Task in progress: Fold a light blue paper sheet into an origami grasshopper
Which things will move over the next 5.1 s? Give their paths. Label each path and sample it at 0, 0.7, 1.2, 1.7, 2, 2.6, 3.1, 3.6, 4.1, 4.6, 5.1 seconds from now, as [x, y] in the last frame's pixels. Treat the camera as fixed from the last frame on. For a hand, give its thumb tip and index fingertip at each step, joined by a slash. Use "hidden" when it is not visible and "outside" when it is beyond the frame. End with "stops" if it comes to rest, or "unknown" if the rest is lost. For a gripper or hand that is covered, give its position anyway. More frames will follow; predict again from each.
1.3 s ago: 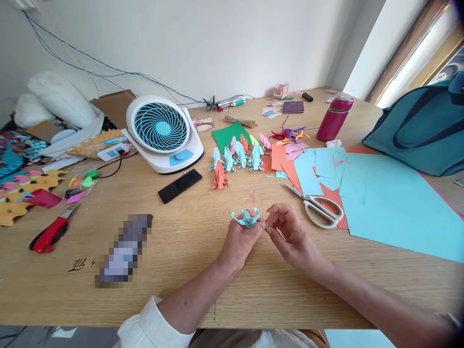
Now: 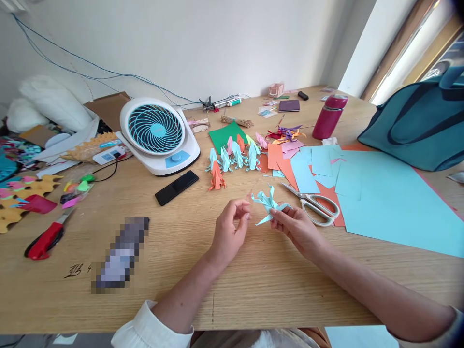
light blue origami grasshopper: [270, 206] [268, 209] [269, 209] [272, 209] [272, 207] [268, 210] [270, 208] [270, 213] [273, 216] [277, 213] [276, 213]
left hand: [249, 214]/[252, 206] [257, 221]/[263, 222] [254, 216]/[262, 216] [254, 216]/[261, 216] [256, 218]/[264, 217] [257, 217]/[261, 218] [256, 218]/[262, 218] [254, 217]/[261, 217] [254, 218]/[263, 219] [256, 219]/[264, 221] [261, 220]/[263, 222]
right hand: [269, 210]/[274, 220] [268, 216]/[271, 222] [262, 220]/[268, 222] [260, 219]/[266, 225] [260, 218]/[265, 223] [266, 213]/[266, 220] [262, 219]/[266, 221] [267, 214]/[267, 220] [260, 224]/[262, 220] [261, 223]/[264, 223] [258, 223]/[265, 225]

